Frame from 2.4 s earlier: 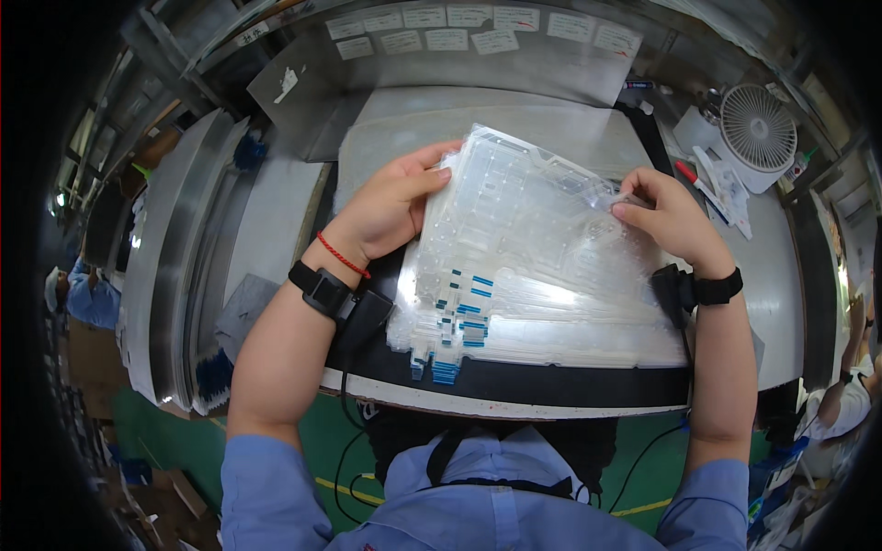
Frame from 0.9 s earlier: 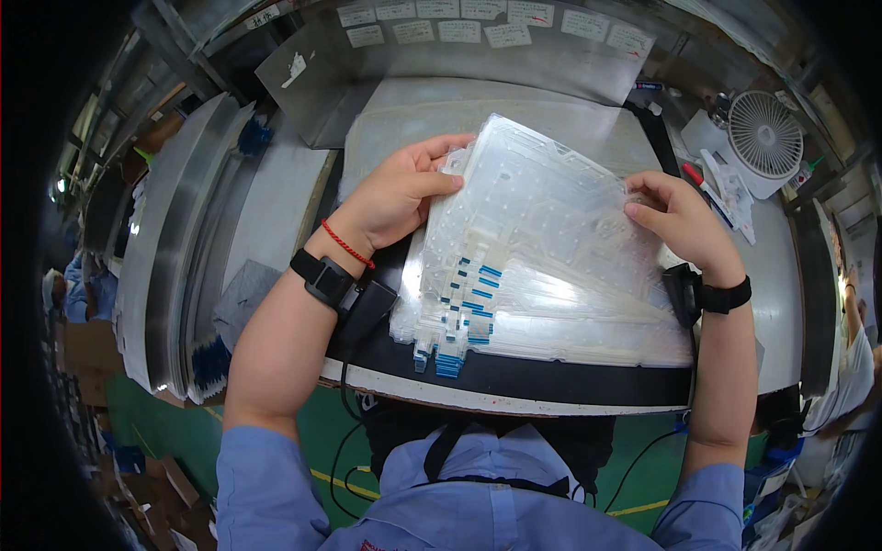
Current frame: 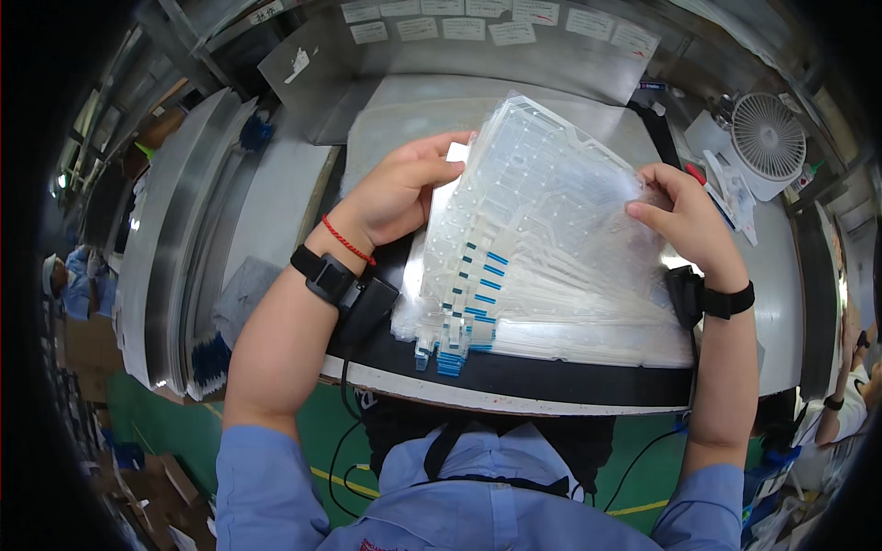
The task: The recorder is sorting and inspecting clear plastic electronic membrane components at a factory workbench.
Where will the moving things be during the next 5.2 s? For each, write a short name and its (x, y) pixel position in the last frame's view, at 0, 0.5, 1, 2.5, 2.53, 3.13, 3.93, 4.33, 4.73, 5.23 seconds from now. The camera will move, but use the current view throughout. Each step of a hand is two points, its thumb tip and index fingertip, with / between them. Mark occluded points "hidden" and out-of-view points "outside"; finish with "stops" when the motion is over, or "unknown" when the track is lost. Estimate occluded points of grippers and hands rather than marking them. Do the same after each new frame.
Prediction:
left hand: (466, 158)/(487, 136) (471, 159)/(493, 141) (469, 152)/(492, 138) (465, 157)/(494, 138) (466, 158)/(494, 139) (459, 152)/(484, 137) (468, 159)/(494, 142) (463, 156)/(493, 137) (459, 143)/(488, 134) (456, 136)/(491, 136)
right hand: (631, 212)/(637, 195) (635, 206)/(640, 190) (629, 210)/(630, 193) (626, 213)/(626, 181) (625, 214)/(625, 181) (626, 209)/(635, 195) (630, 206)/(637, 189) (622, 212)/(628, 194) (626, 205)/(633, 190) (634, 199)/(641, 182)

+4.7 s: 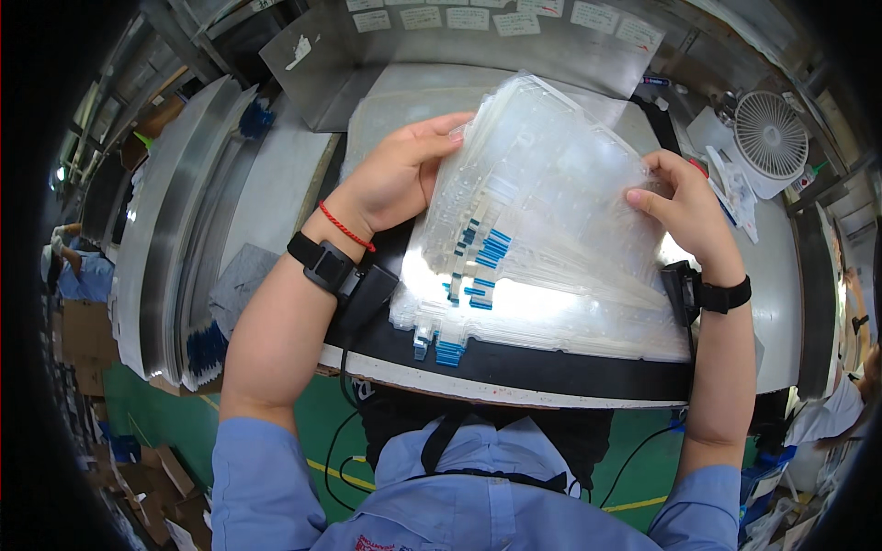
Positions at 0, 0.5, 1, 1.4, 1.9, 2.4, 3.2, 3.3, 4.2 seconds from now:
stack of clear membrane sheets with blue tabs: (546, 231) (545, 228) (539, 233) (552, 227) (542, 238) (542, 236) (543, 247) (529, 302) (520, 266)
bundle of clear membrane sheets with blue tabs: hidden hidden hidden hidden hidden hidden (551, 196) (537, 178) (549, 114)
left hand: (464, 131)/(493, 123) (460, 123)/(496, 125) (459, 121)/(493, 123) (470, 151)/(500, 136) (471, 135)/(496, 130) (467, 137)/(494, 133) (497, 157)/(507, 133) (470, 135)/(488, 112) (389, 92)/(414, 88)
right hand: (629, 198)/(637, 183) (638, 192)/(645, 176) (623, 198)/(630, 181) (646, 200)/(642, 179) (626, 210)/(626, 192) (629, 204)/(630, 183) (624, 210)/(619, 146) (636, 188)/(640, 129) (600, 260)/(614, 228)

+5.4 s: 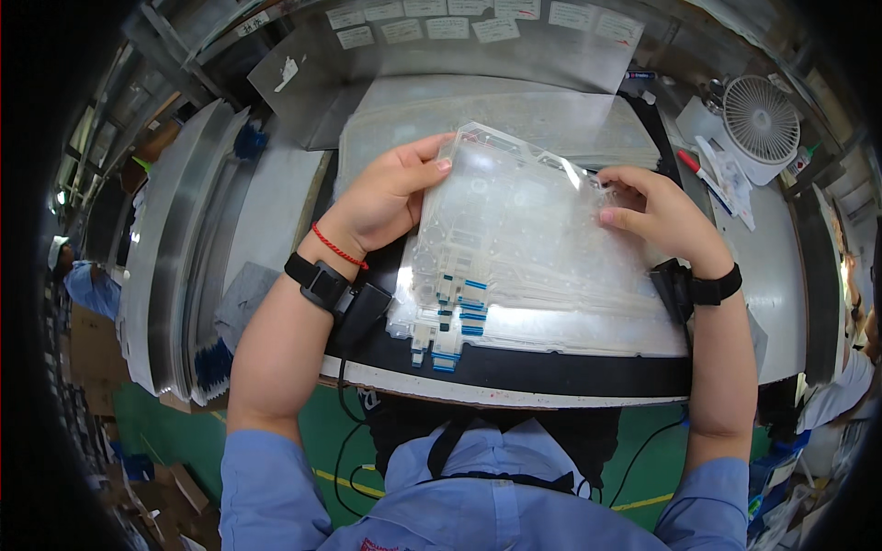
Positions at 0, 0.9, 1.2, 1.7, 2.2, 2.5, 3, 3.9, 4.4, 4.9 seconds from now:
left hand: (451, 154)/(481, 143) (452, 155)/(479, 149) (450, 158)/(478, 152) (450, 153)/(475, 154) (454, 166)/(478, 157) (447, 154)/(475, 147) (454, 168)/(477, 155) (450, 173)/(473, 165) (449, 167)/(473, 168) (351, 99)/(371, 86)
right hand: (606, 216)/(607, 185) (604, 214)/(610, 183) (606, 210)/(615, 187) (608, 205)/(615, 186) (616, 206)/(616, 188) (616, 204)/(624, 193) (615, 205)/(621, 191) (617, 203)/(621, 190) (618, 201)/(621, 188) (610, 210)/(616, 193)

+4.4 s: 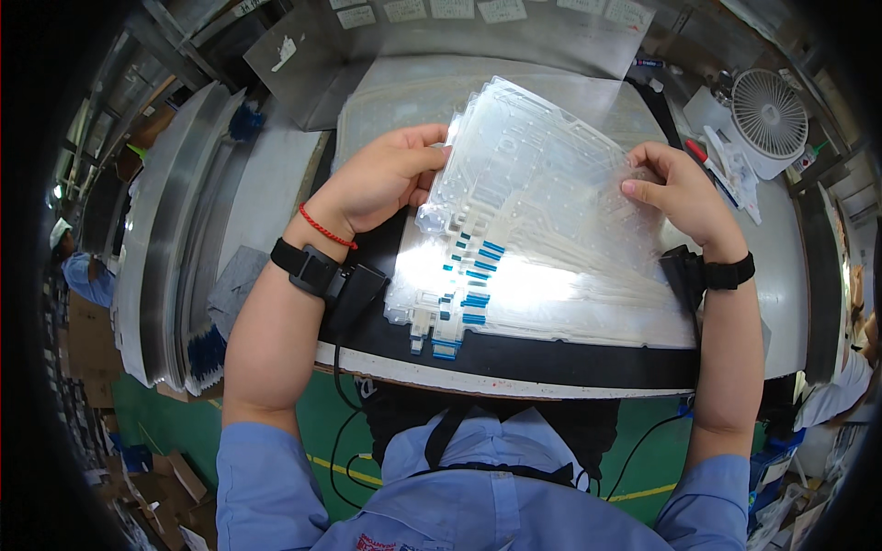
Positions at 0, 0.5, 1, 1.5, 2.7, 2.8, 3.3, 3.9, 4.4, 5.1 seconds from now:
single clear membrane sheet: hidden (524, 97) outside hidden hidden hidden hidden hidden hidden hidden
left hand: (453, 148)/(477, 149) (352, 76)/(373, 64) unknown
right hand: (627, 188)/(630, 175) (618, 197)/(624, 180) (608, 219)/(611, 182) (601, 211)/(605, 178) (618, 204)/(627, 183) (619, 204)/(628, 183) (630, 193)/(636, 174) (619, 194)/(624, 172) (619, 191)/(625, 168) (617, 198)/(629, 176)

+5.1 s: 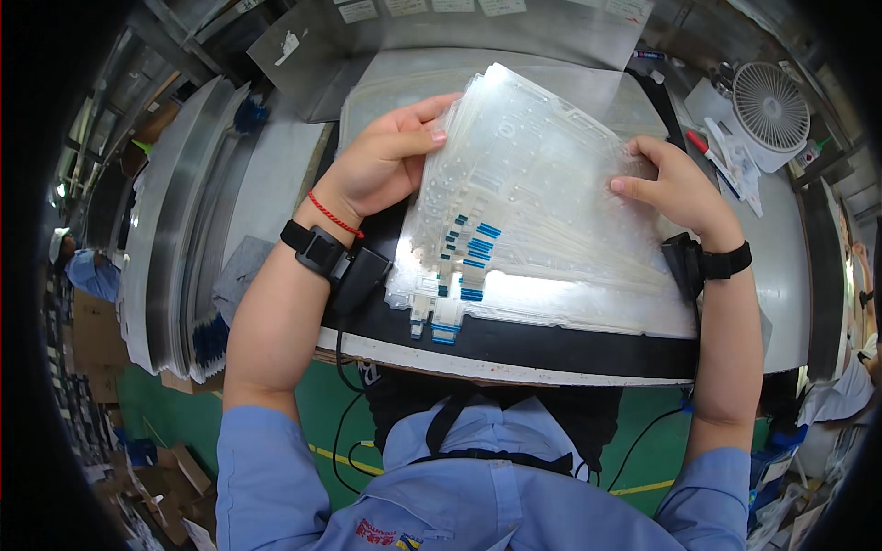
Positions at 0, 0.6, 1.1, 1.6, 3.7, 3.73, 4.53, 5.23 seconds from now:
stack of clear membrane sheets with blue tabs: (532, 211) (531, 214) (534, 209) (534, 211) (515, 251) (515, 251) (513, 248) (536, 219)
left hand: (447, 124)/(476, 101) (449, 116)/(480, 117) (454, 122)/(477, 115) (448, 115)/(479, 117) (332, 78)/(336, 74) (331, 76)/(335, 71) (380, 81)/(394, 76) (451, 130)/(484, 121)
right hand: (616, 186)/(628, 164) (619, 184)/(632, 168) (620, 179)/(632, 163) (619, 182)/(632, 164) (585, 249)/(604, 207) (584, 249)/(604, 207) (586, 249)/(609, 207) (619, 200)/(617, 172)

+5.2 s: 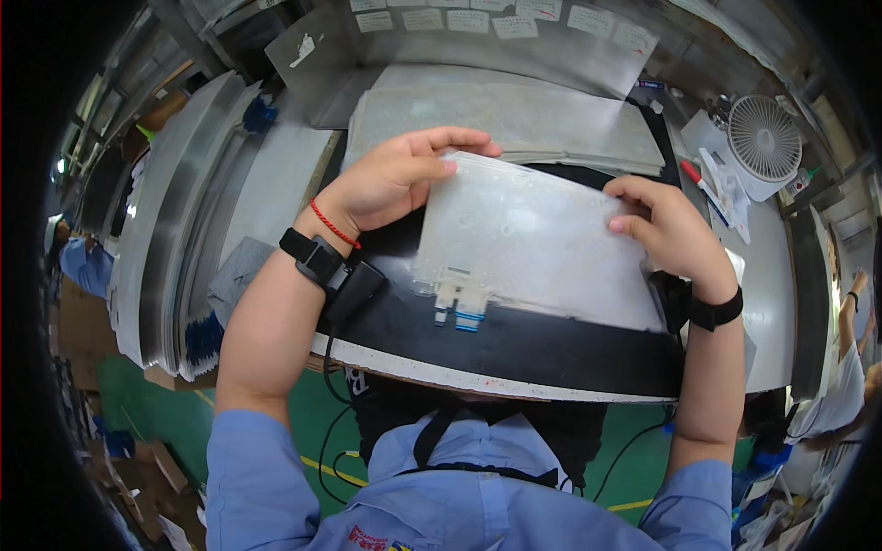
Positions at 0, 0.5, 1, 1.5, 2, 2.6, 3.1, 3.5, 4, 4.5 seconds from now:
stack of clear membrane sheets with blue tabs: (535, 241) (534, 240) (534, 240) (532, 241) (537, 231) (536, 225) (537, 220) (543, 213) (550, 209) (537, 218)
left hand: (461, 150)/(490, 144) (474, 165)/(493, 143) (477, 159)/(491, 152) (472, 165)/(483, 158) (470, 155)/(488, 148) (474, 161)/(492, 145) (471, 159)/(492, 145) (466, 152)/(488, 146) (462, 145)/(485, 147) (469, 156)/(488, 149)
right hand: (614, 226)/(613, 200) (602, 228)/(601, 205) (604, 225)/(609, 202) (603, 219)/(608, 198) (606, 209)/(621, 195) (600, 215)/(613, 188) (603, 212)/(613, 184) (616, 203)/(632, 191) (622, 200)/(641, 195) (605, 213)/(620, 201)

